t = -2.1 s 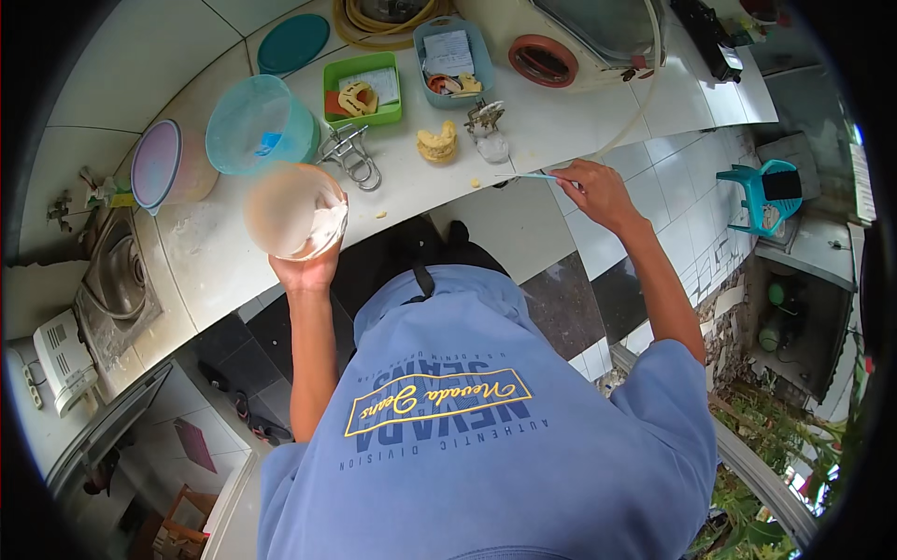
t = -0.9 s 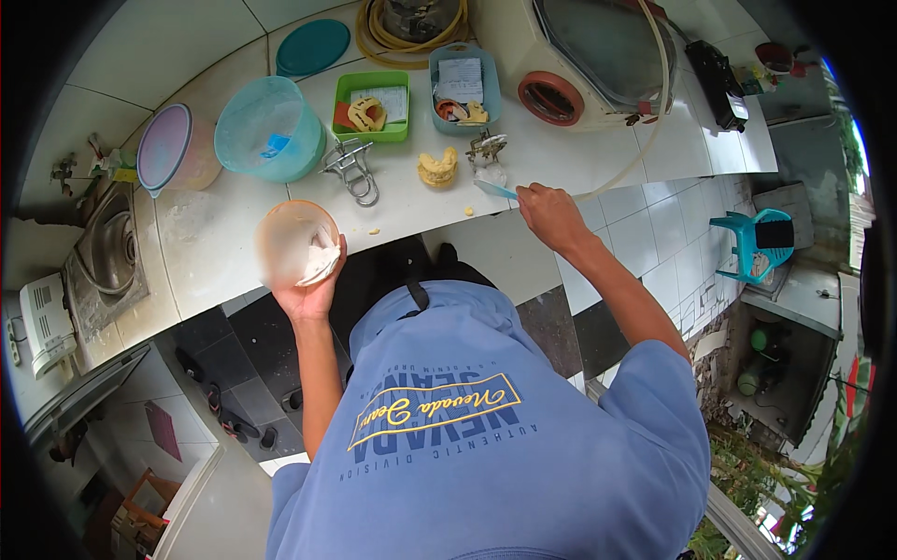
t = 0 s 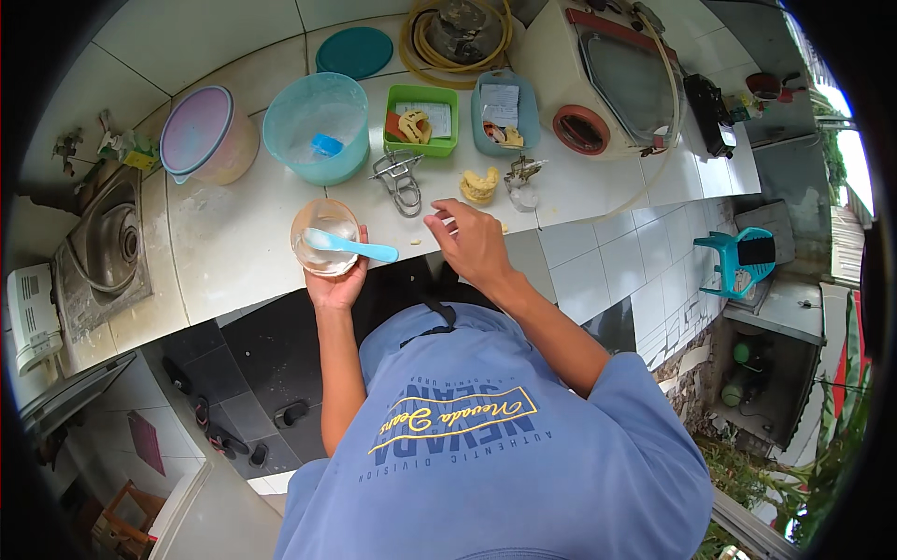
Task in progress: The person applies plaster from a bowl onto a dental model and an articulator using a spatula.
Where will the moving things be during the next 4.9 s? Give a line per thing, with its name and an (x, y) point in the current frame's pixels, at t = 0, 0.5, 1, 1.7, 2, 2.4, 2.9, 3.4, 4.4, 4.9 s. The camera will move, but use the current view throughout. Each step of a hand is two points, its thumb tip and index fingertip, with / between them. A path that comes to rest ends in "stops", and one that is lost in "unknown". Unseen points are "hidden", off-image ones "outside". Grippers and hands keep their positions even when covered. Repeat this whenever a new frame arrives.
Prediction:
yellow dental model: (479, 186) (473, 189) (466, 203) (524, 197) (515, 191) stops
left hand: (306, 241)/(334, 223) (360, 268)/(382, 265) (455, 211)/(450, 199) (512, 205)/(504, 193) (504, 200)/(498, 190) (501, 201)/(494, 191) stops
right hand: (431, 222)/(435, 204) (484, 200)/(479, 181) (477, 213)/(477, 194) (539, 199)/(537, 189) (530, 194)/(528, 184) (529, 195)/(528, 184) (526, 197)/(526, 183) (528, 193)/(526, 181) (530, 188)/(528, 185) (534, 160)/(532, 161)

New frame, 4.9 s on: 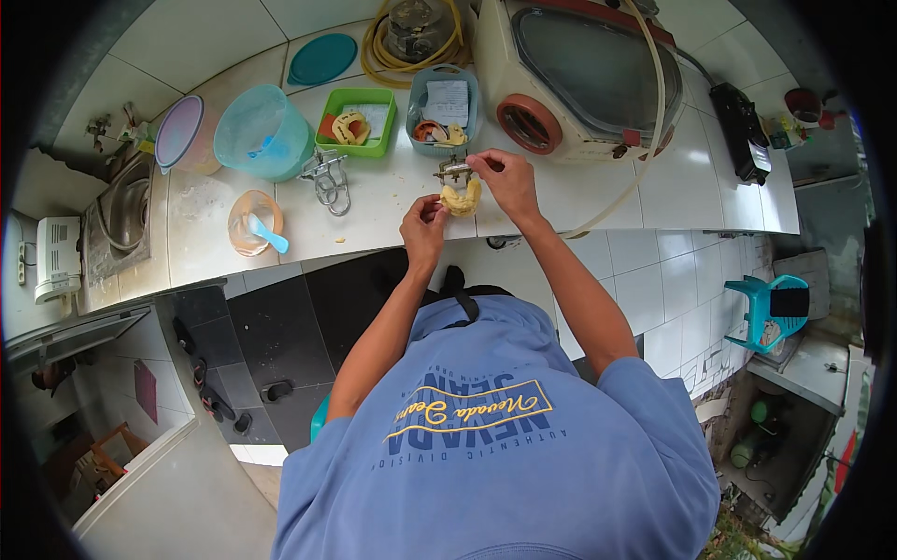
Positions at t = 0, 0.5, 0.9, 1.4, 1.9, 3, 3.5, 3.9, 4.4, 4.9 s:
left hand: (444, 209)/(439, 198) (445, 210)/(439, 198) (446, 210)/(440, 199) (444, 211)/(431, 195) (461, 220)/(444, 185) (462, 219)/(446, 185) (463, 218)/(444, 188) (465, 221)/(444, 188) (465, 219)/(445, 187) (317, 255)/(342, 242)
right hand: (468, 160)/(473, 162) (472, 193)/(476, 186) (473, 191)/(477, 188) (481, 189)/(484, 181) (478, 195)/(479, 186) (472, 198)/(480, 188) (466, 204)/(480, 189) (467, 203)/(480, 189) (471, 199)/(485, 187) (453, 191)/(453, 180)

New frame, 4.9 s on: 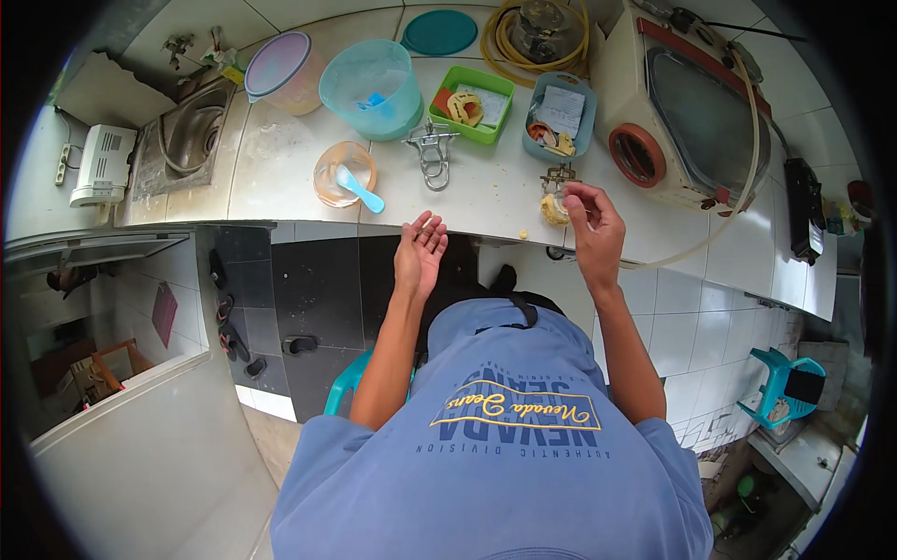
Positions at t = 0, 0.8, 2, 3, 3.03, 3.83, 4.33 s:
orange plaster mixing bowl: (345, 174) (364, 195) (379, 203) (371, 196) (372, 194) (378, 199) (352, 180)
light blue spatula: (359, 189) (369, 200) (377, 251) (392, 221) (392, 220) (419, 247) (515, 261)
left hand: (402, 222)/(429, 215) (330, 183)/(368, 180) (351, 181)/(382, 175) (332, 154)/(372, 145) (334, 155)/(374, 148) (344, 181)/(392, 180) (333, 179)/(370, 177)
right hand: (568, 198)/(568, 187) (403, 229)/(399, 212) (400, 273)/(387, 251) (439, 253)/(434, 228) (438, 253)/(431, 229) (446, 273)/(438, 254) (528, 288)/(525, 270)

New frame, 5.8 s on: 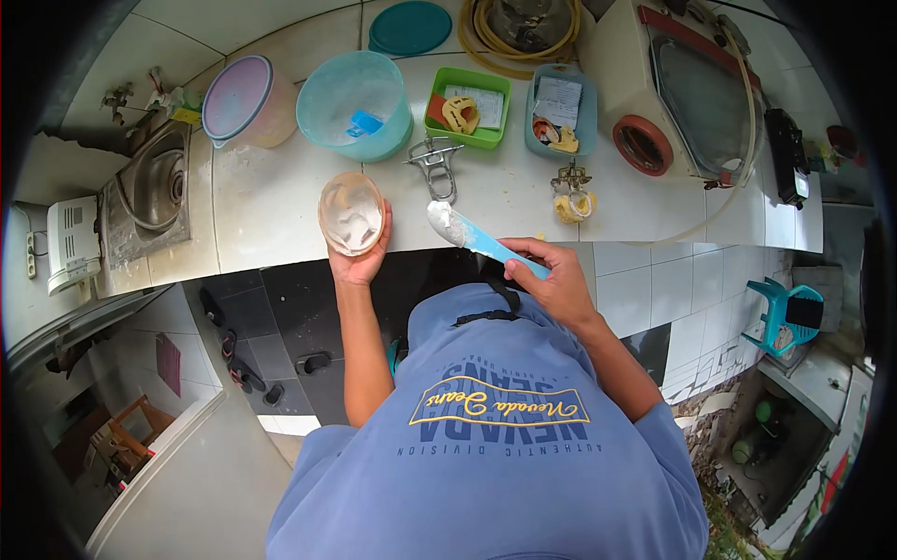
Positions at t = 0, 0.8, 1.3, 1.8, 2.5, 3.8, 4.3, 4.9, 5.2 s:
orange plaster mixing bowl: (352, 213) (407, 217) (428, 202) (483, 203) (490, 235) (497, 197) stops
light blue spatula: (484, 244) (423, 237) (480, 238) (518, 237) (606, 268) (623, 251) (606, 233) stops
left hand: (329, 218)/(363, 199) (361, 209)/(395, 187) (378, 206)/(407, 178) (418, 179)/(451, 163) (448, 218)/(492, 211) (569, 214)/(571, 208) (573, 210)/(573, 204) (575, 214)/(572, 209) (571, 219)/(569, 214)
right hand: (511, 264)/(501, 243) (472, 263)/(451, 244) (505, 267)/(495, 238) (565, 260)/(550, 241) (630, 283)/(617, 272) (627, 276)/(627, 259) (607, 261)/(614, 243) stops

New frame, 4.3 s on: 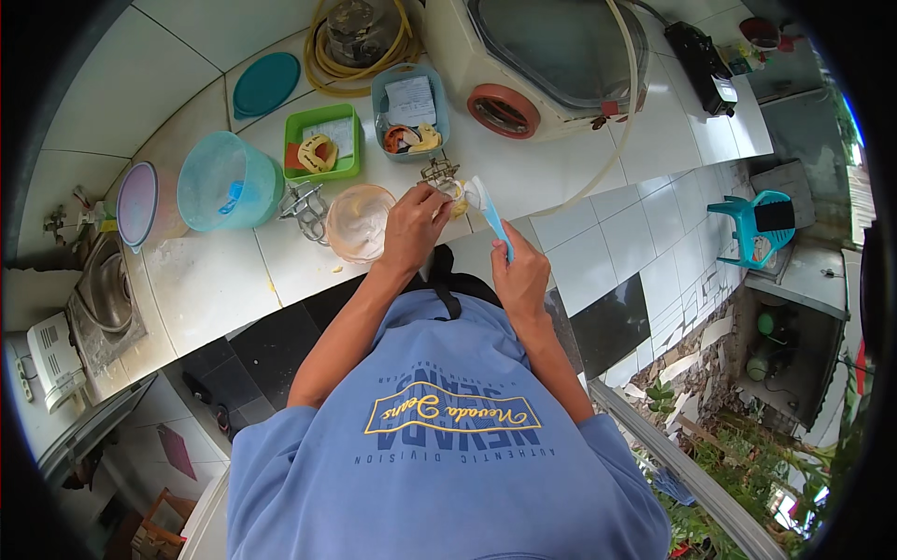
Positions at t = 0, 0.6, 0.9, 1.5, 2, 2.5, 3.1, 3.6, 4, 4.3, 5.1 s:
orange plaster mixing bowl: (360, 223) (360, 223) (360, 223) (360, 223) (360, 223) (360, 223) (378, 221) (383, 244) (383, 249) (383, 250) (391, 244)
light blue spatula: (492, 216) (489, 216) (492, 218) (494, 229) (491, 232) (505, 243) (422, 262) (484, 248) (482, 243) (478, 244) (428, 266)
left hand: (448, 206)/(446, 200) (453, 208)/(447, 204) (452, 214)/(448, 210) (455, 216)/(449, 212) (450, 216)/(449, 209) (352, 250)/(369, 252) (350, 216)/(384, 206) (353, 233)/(386, 223) (351, 239)/(387, 229) (351, 240)/(387, 231) (355, 232)/(393, 222)
right hand: (501, 244)/(504, 222) (498, 242)/(501, 220) (500, 242)/(504, 220) (506, 255)/(507, 236) (505, 259)/(507, 240) (525, 276)/(519, 257) (461, 288)/(443, 268) (499, 271)/(492, 260) (499, 269)/(493, 256) (494, 268)/(491, 254) (460, 295)/(448, 275)

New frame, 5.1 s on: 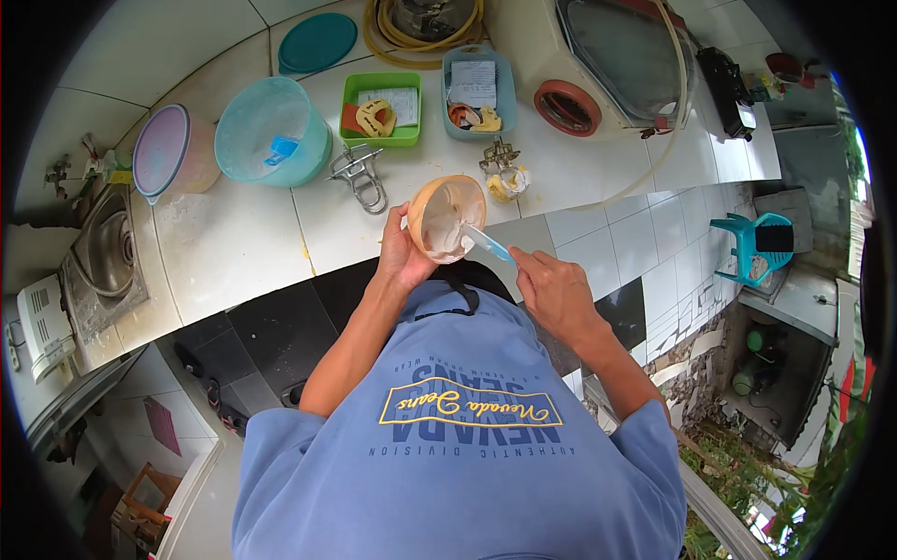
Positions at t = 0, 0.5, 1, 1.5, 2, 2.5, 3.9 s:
orange plaster mixing bowl: (447, 218) (459, 223) (441, 198) (435, 190) (363, 233) (322, 248) (308, 248)
light blue spatula: (489, 244) (471, 239) (482, 227) (488, 225) (522, 228) (540, 192) (532, 196)
left hand: (409, 203)/(444, 197) (419, 198)/(457, 194) (397, 189)/(430, 173) (376, 170)/(413, 152) (317, 245)/(345, 218) (292, 265)/(317, 237) (291, 254)/(324, 236)
right hand: (518, 275)/(508, 255) (513, 261)/(499, 243) (500, 261)/(494, 235) (533, 248)/(512, 221) (544, 249)/(529, 235) (564, 216)/(558, 195) (559, 226)/(550, 203)

